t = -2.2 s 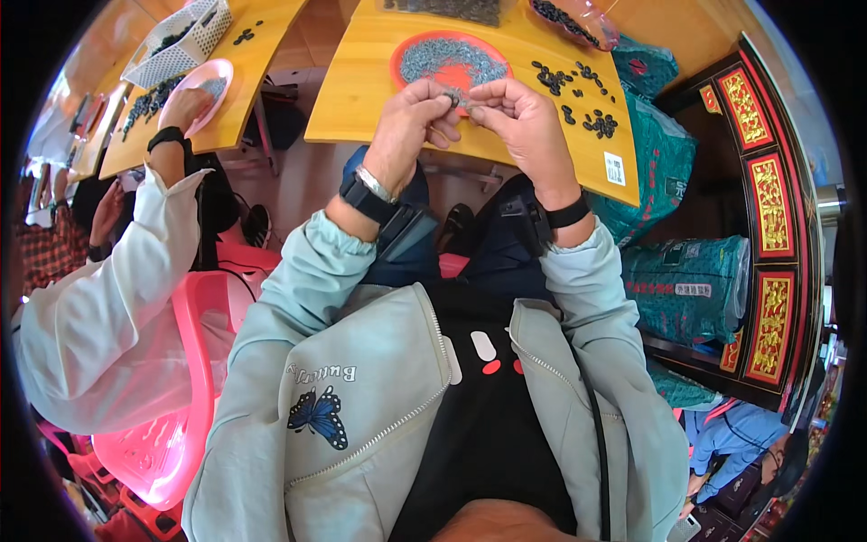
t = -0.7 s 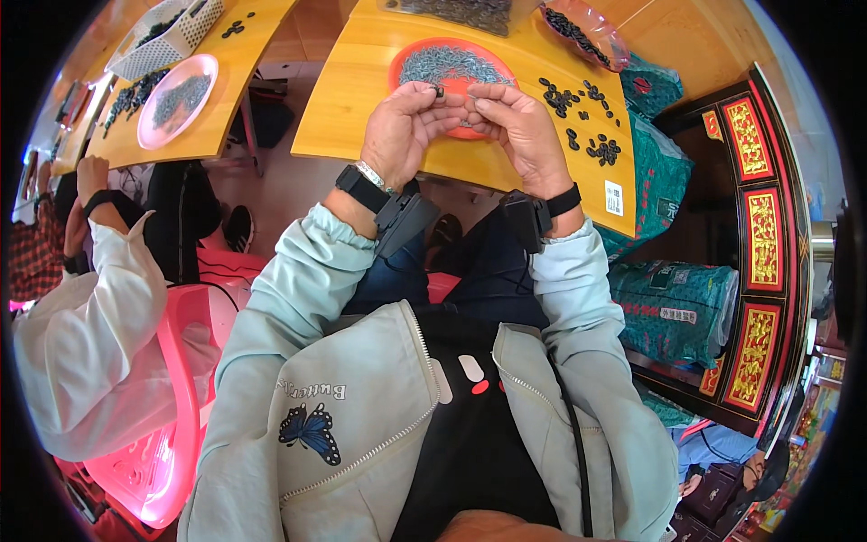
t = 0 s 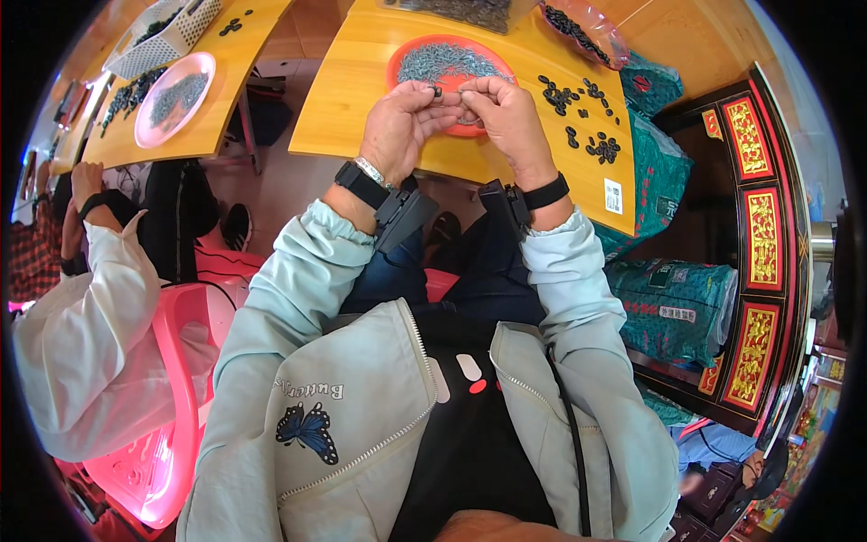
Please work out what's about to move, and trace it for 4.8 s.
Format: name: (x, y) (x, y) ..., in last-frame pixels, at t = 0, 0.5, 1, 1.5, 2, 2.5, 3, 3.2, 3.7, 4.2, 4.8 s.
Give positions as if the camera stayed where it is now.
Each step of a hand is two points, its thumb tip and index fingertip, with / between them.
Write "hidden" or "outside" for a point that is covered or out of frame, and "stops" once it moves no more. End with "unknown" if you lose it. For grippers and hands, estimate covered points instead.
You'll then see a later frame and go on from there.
small black plastic socket piece: (436, 92) (442, 97) (459, 104) (466, 114) (467, 119) (469, 118) (470, 123) (471, 127) (470, 134) stops
left hand: (426, 91)/(431, 92) (434, 94)/(441, 102) (451, 103)/(460, 108) (463, 119)/(461, 123) (466, 125)/(466, 125) (467, 119)/(467, 125) (469, 128)/(472, 131) (468, 133)/(467, 135) (468, 140)/(466, 135) (469, 144)/(464, 140) (471, 146)/(469, 146)
right hand: (465, 93)/(458, 90) (479, 83)/(475, 83) (482, 98)/(483, 91) (485, 109)/(486, 105) (486, 115)/(485, 112) (483, 118)/(482, 115) (503, 120)/(501, 116) (499, 127)/(500, 124) (492, 134)/(491, 129) stops

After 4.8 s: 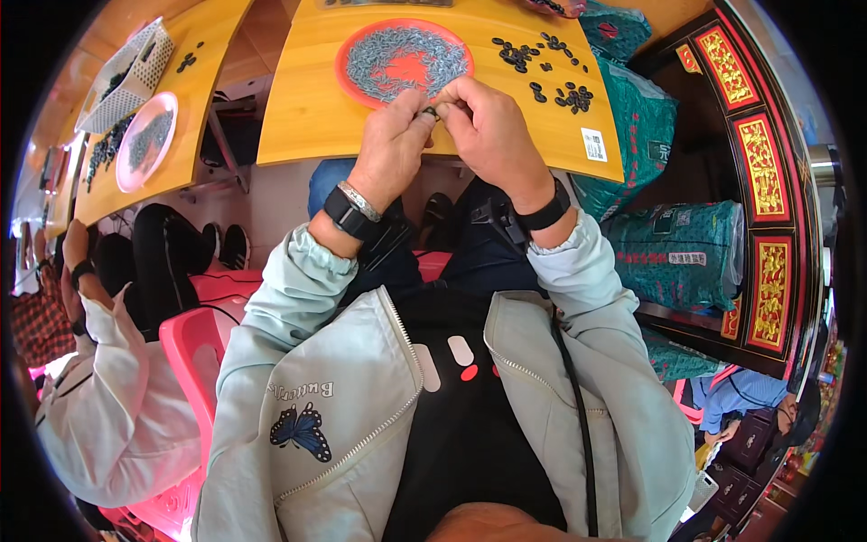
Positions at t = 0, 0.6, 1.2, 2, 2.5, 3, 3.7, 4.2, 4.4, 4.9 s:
small black plastic socket piece: (429, 112) (401, 90) (317, 70) hidden hidden hidden (333, 88) (346, 98) (350, 102) (358, 105)
left hand: (430, 120)/(429, 121) (399, 96)/(403, 100) (307, 74)/(318, 76) (313, 76)/(322, 81) (305, 77)/(312, 75) (317, 77)/(324, 80) (325, 90)/(335, 95) (340, 100)/(348, 103) (345, 104)/(350, 108) (354, 106)/(360, 111)
right hand: (448, 107)/(446, 104) (414, 82)/(407, 83) (436, 93)/(431, 89) (437, 123)/(431, 120) (483, 128)/(475, 127) (497, 125)/(490, 119) (497, 126)/(498, 119) (437, 68)/(438, 62) (426, 58)/(424, 55) (421, 60)/(420, 60)

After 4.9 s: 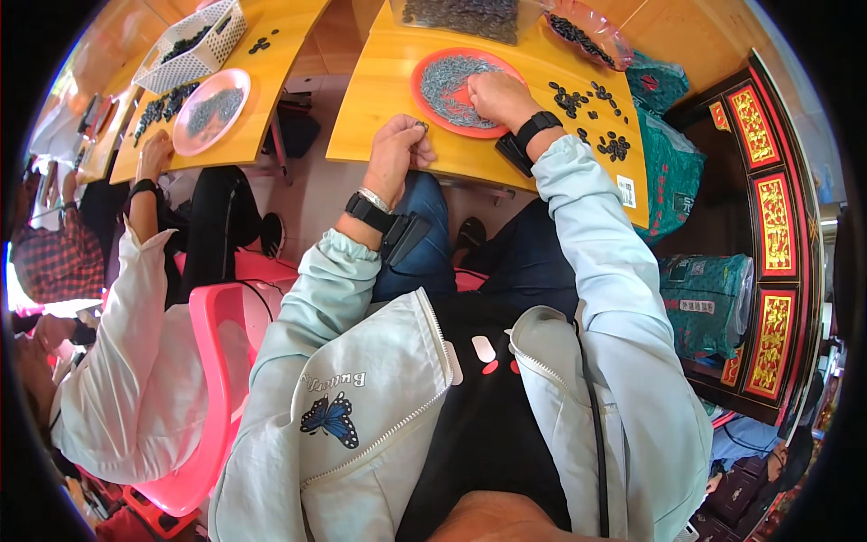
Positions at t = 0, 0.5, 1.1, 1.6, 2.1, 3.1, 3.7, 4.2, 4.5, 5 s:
small black plastic socket piece: (421, 126) (453, 102) (461, 98) (455, 104) stops
left hand: (418, 127)/(422, 132) (448, 104)/(454, 110) (454, 98)/(463, 104) (452, 107)/(453, 112) (456, 111)/(456, 116) (455, 111)/(454, 120) stops
right hand: (478, 95)/(477, 95) (495, 74)/(490, 71) (476, 88)/(468, 91) (475, 93)/(472, 95) (473, 99)/(468, 102) stops

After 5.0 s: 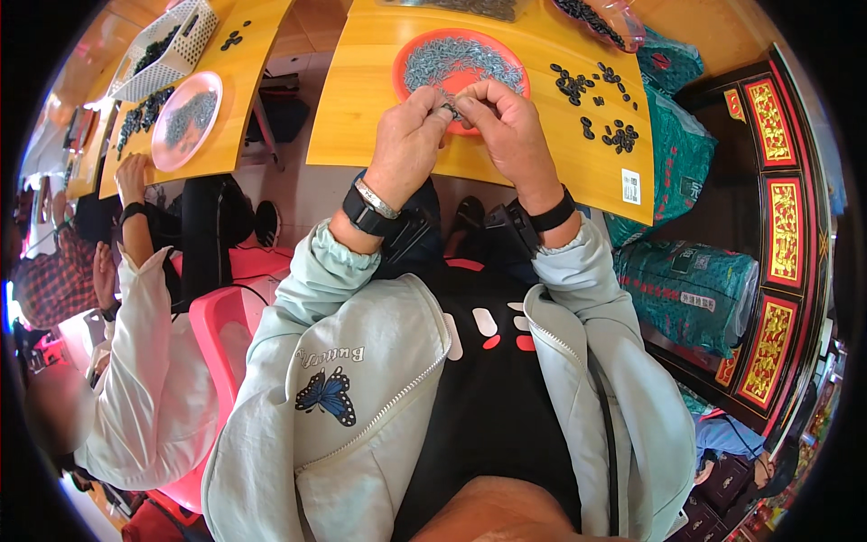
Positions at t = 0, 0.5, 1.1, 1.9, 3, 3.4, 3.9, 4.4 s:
left hand: (447, 112)/(443, 122) (446, 114)/(445, 122) (435, 97)/(436, 104) (444, 101)/(449, 105) (442, 110)/(434, 110) (440, 108)/(438, 112) (432, 105)/(436, 111) (426, 109)/(432, 114)
right hand: (463, 101)/(458, 104) (458, 104)/(455, 108) (468, 83)/(458, 73) (463, 91)/(455, 94) (458, 99)/(464, 97) (457, 100)/(459, 102) (483, 88)/(470, 80) (616, 99)/(617, 94)

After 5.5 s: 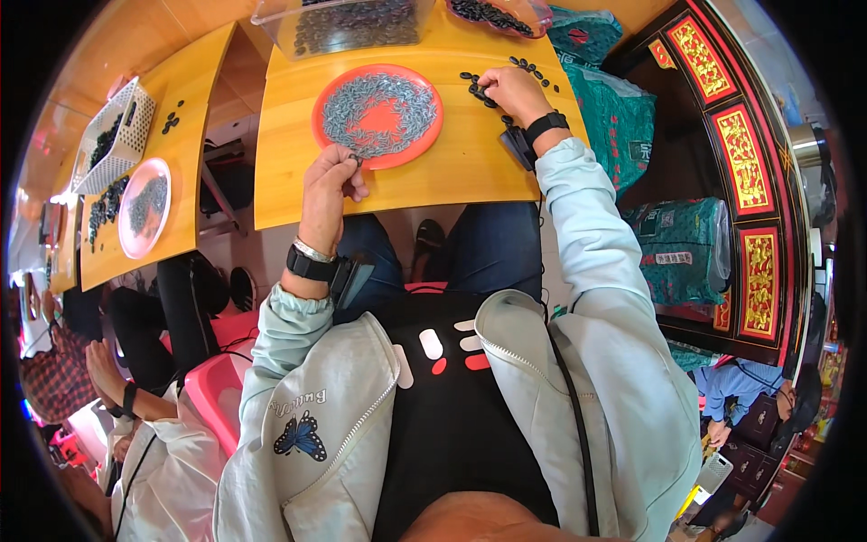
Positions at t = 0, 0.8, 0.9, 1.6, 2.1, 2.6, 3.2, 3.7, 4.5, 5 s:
small black plastic socket piece: (356, 159) (373, 157) (380, 157) (372, 159) (377, 157) (375, 157) (372, 164) (376, 166) (379, 182) (378, 194)
black oval plastic cap: (482, 89) (447, 89) (427, 108) (388, 138) (384, 141) (378, 147) (372, 154) (377, 157) (379, 169) (380, 183)
left hand: (348, 160)/(354, 164) (368, 161)/(372, 164) (374, 162)/(378, 165) (371, 164)/(373, 169) (375, 163)/(377, 171) (372, 163)/(374, 173) (365, 163)/(371, 167) (369, 165)/(376, 169) (377, 186)/(370, 163) (380, 200)/(371, 176)
right hand: (486, 90)/(485, 84) (458, 92)/(453, 85) (443, 108)/(436, 103) (404, 136)/(401, 131) (399, 140)/(397, 135) (390, 147)/(389, 139) (378, 169)/(376, 150) (378, 173)/(382, 152) (389, 192)/(381, 163) (389, 202)/(383, 178)

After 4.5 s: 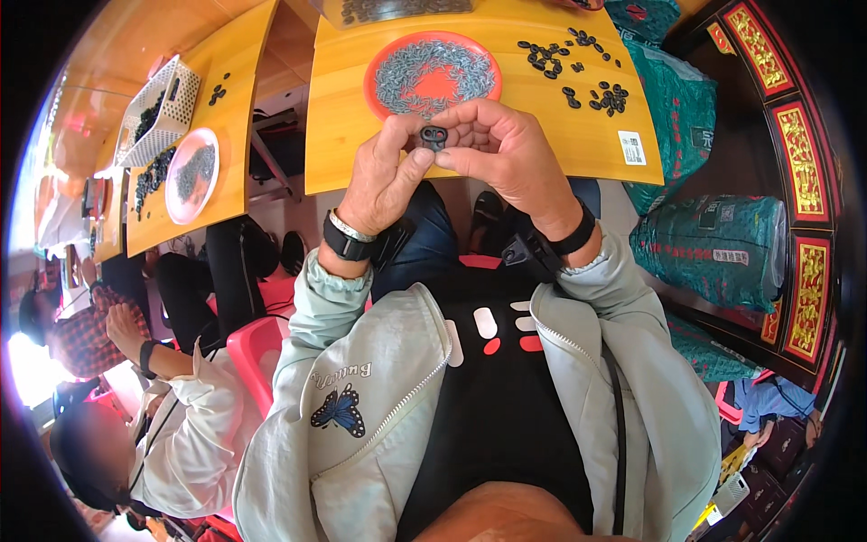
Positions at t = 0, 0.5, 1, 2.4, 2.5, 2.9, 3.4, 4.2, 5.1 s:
red plate of small metal pins: (433, 79) (433, 79) (433, 79) (433, 79) (433, 79) (433, 79) (430, 80) (405, 119) (441, 99)
left hand: (431, 152)/(424, 128) (434, 166)/(425, 141) (436, 164)/(428, 146) (426, 150)/(424, 151) (426, 150)/(423, 151) (380, 128)/(378, 120) (365, 115)/(377, 106) (331, 143)/(343, 133) (375, 129)/(389, 124)
right hand: (444, 158)/(435, 128) (444, 168)/(437, 143) (445, 169)/(440, 147) (542, 6)/(540, 1) (570, 26)/(569, 23) (530, 61)/(526, 61) (487, 58)/(480, 55) (463, 115)/(460, 97) (498, 100)/(501, 89)

